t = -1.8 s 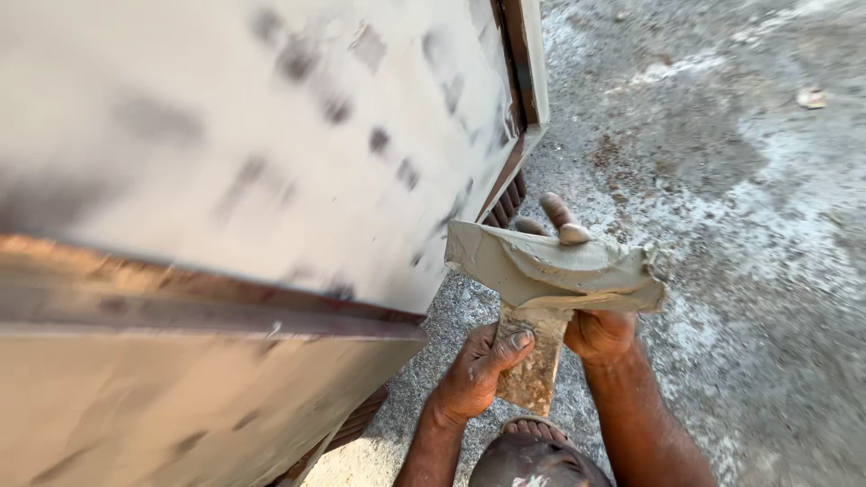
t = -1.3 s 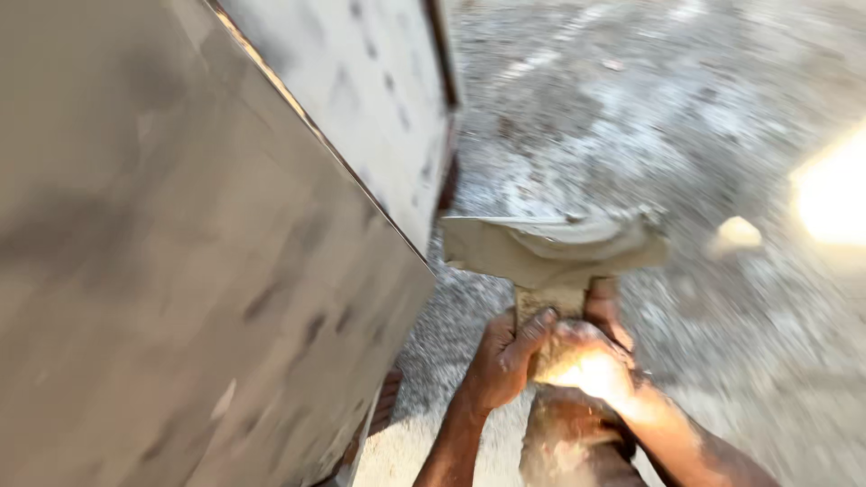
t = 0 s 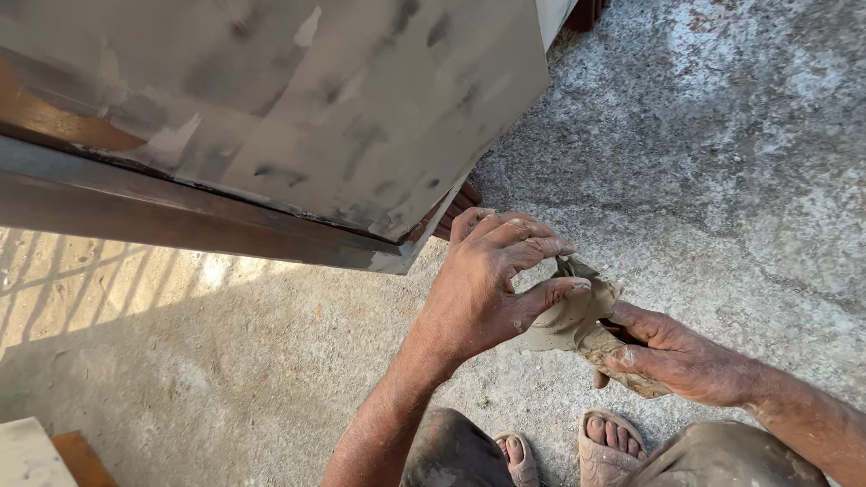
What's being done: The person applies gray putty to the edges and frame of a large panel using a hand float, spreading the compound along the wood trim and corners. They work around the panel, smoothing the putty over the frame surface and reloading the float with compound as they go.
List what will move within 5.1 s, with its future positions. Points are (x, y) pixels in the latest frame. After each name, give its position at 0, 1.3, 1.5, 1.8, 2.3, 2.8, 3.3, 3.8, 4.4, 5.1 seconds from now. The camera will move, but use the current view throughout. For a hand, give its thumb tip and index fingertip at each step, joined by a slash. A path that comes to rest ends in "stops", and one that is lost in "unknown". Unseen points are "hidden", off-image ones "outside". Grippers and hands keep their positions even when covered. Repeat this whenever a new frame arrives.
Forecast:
wide T-shaped putty float: (585, 325) (409, 275) (403, 275) (410, 291) (403, 281) (399, 275) (398, 273) (425, 297) (425, 279) (424, 289)
left hand: (576, 295)/(567, 250) (311, 275)/(293, 261) (338, 282)/(326, 256) (327, 289)/(323, 251) (336, 292)/(327, 242) (337, 298)/(328, 243) (337, 297)/(324, 240) (335, 287)/(313, 234) (327, 285)/(298, 235) (326, 284)/(294, 233)
right hand: (614, 348)/(581, 327) (396, 295)/(400, 262) (384, 288)/(391, 248) (400, 306)/(396, 269) (401, 302)/(391, 272) (385, 298)/(376, 255) (386, 296)/(381, 264) (424, 283)/(422, 264) (422, 249)/(408, 255) (423, 260)/(408, 261)

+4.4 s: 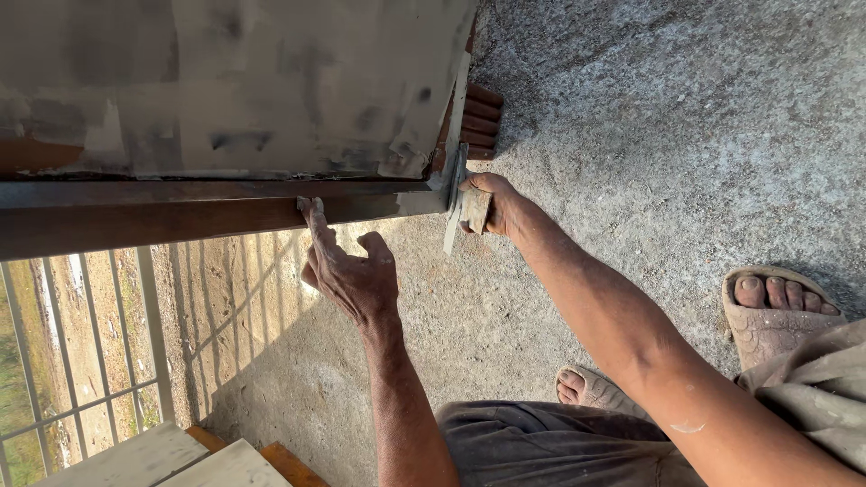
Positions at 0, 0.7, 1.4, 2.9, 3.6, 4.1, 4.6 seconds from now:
wide T-shaped putty float: (463, 202) (466, 213) (462, 221) (454, 217) (487, 210) (444, 158) (549, 96)
left hand: (364, 243)/(312, 204) (363, 243)/(309, 203) (366, 245)/(310, 202) (336, 264)/(273, 232) (344, 273)/(279, 238) (331, 259)/(266, 236) (344, 223)/(282, 209)
right hand: (444, 171)/(436, 185) (450, 181)/(440, 191) (442, 188)/(437, 204) (457, 237)/(441, 197) (482, 216)/(478, 205) (454, 199)/(439, 152) (565, 141)/(545, 88)

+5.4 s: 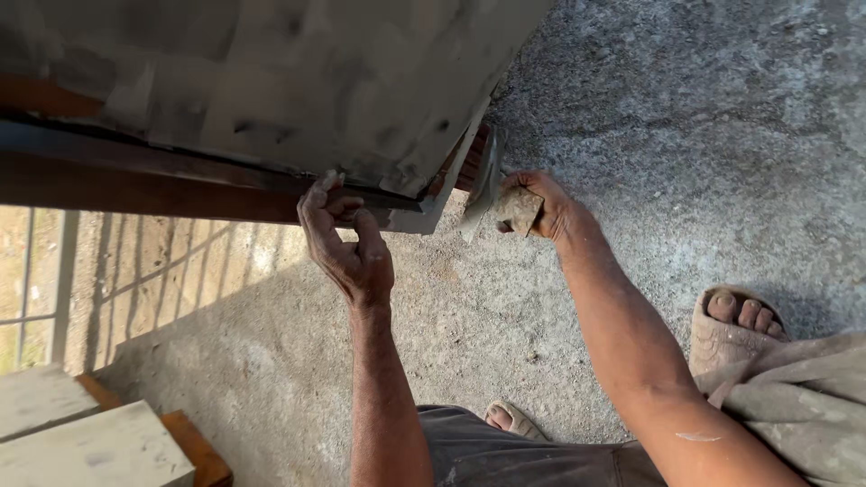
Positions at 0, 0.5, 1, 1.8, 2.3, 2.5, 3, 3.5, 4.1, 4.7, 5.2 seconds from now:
wide T-shaped putty float: (492, 193) (479, 191) (472, 174) (482, 183) (483, 210) (523, 174) (511, 190) (637, 93) outside outside outside
left hand: (352, 213)/(333, 174) (435, 169)/(431, 122) (398, 188)/(378, 138) (377, 194)/(344, 150) (388, 177)/(356, 132) (381, 184)/(348, 143) (381, 174)/(336, 134) (491, 130)/(472, 69) outside unknown
right hand: (496, 173)/(488, 186) (469, 178)/(456, 174) (464, 152)/(449, 158) (471, 167)/(464, 147) (464, 209)/(460, 194) (513, 196)/(501, 171) (517, 218)/(496, 206) (641, 140)/(643, 81) (758, 29)/outside outside outside

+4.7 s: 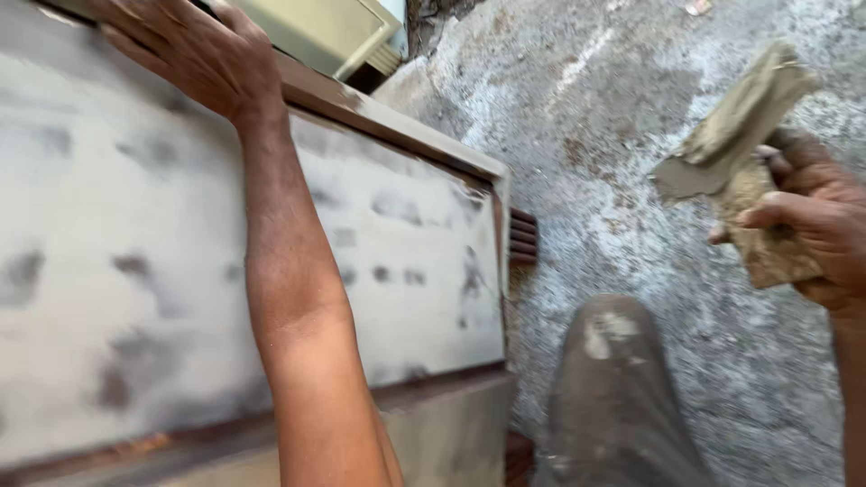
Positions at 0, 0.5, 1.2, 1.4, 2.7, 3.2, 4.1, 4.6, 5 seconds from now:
wide T-shaped putty float: (741, 152) (416, 136) (394, 150) (430, 157) (482, 191) (502, 188) (518, 198) (370, 85) (421, 117)
left hand: (208, 2)/outside outside (172, 3)/(60, 8) (170, 1)/(94, 10) (312, 116)/(235, 115) (290, 142)/(211, 147) (399, 199)/(340, 182) (405, 210)/(369, 181) (399, 240)/(366, 208)
right hand: (736, 212)/(730, 134) (450, 180)/(434, 157) (406, 204)/(395, 176) (444, 203)/(433, 177) (492, 224)/(477, 195) (502, 215)/(492, 190) (532, 209)/(504, 198) (395, 106)/(367, 121) (446, 135)/(424, 152)

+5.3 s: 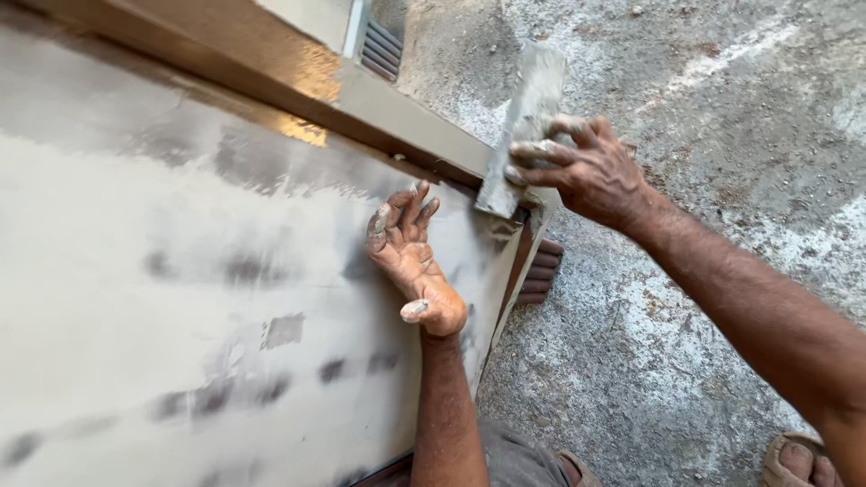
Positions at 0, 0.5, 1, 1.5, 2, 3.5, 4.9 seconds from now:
wide T-shaped putty float: (528, 131) (586, 180) (560, 274) (533, 264) (537, 272) (566, 304) hidden
left hand: (409, 315)/(383, 203) (426, 330)/(403, 222) (432, 303)/(415, 201) (407, 323)/(391, 220) (415, 322)/(397, 222) (432, 313)/(410, 210) unknown
right hand: (540, 169)/(508, 177) (604, 203)/(567, 213) (574, 256)/(559, 241) (528, 244)/(526, 247) (545, 252)/(539, 252) (564, 292)/(568, 268) unknown

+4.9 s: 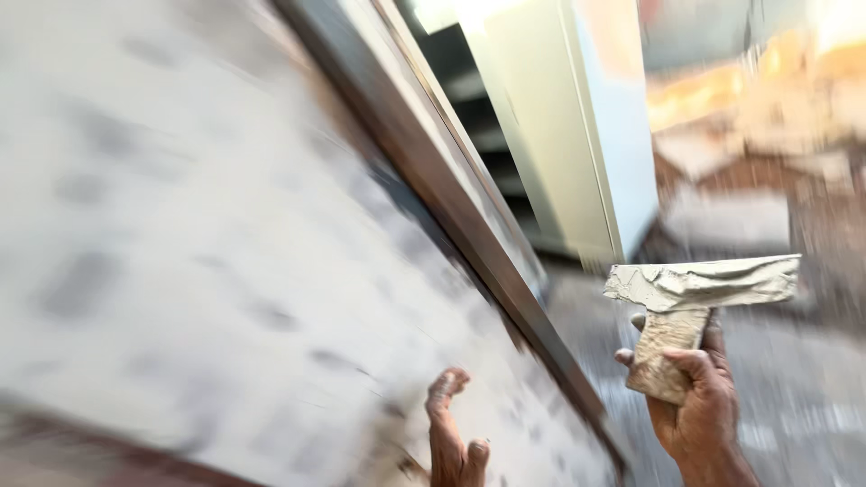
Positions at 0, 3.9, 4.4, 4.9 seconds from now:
wide T-shaped putty float: (690, 304) outside outside hidden
left hand: (477, 435)/(448, 371) outside/(109, 8) outside unknown

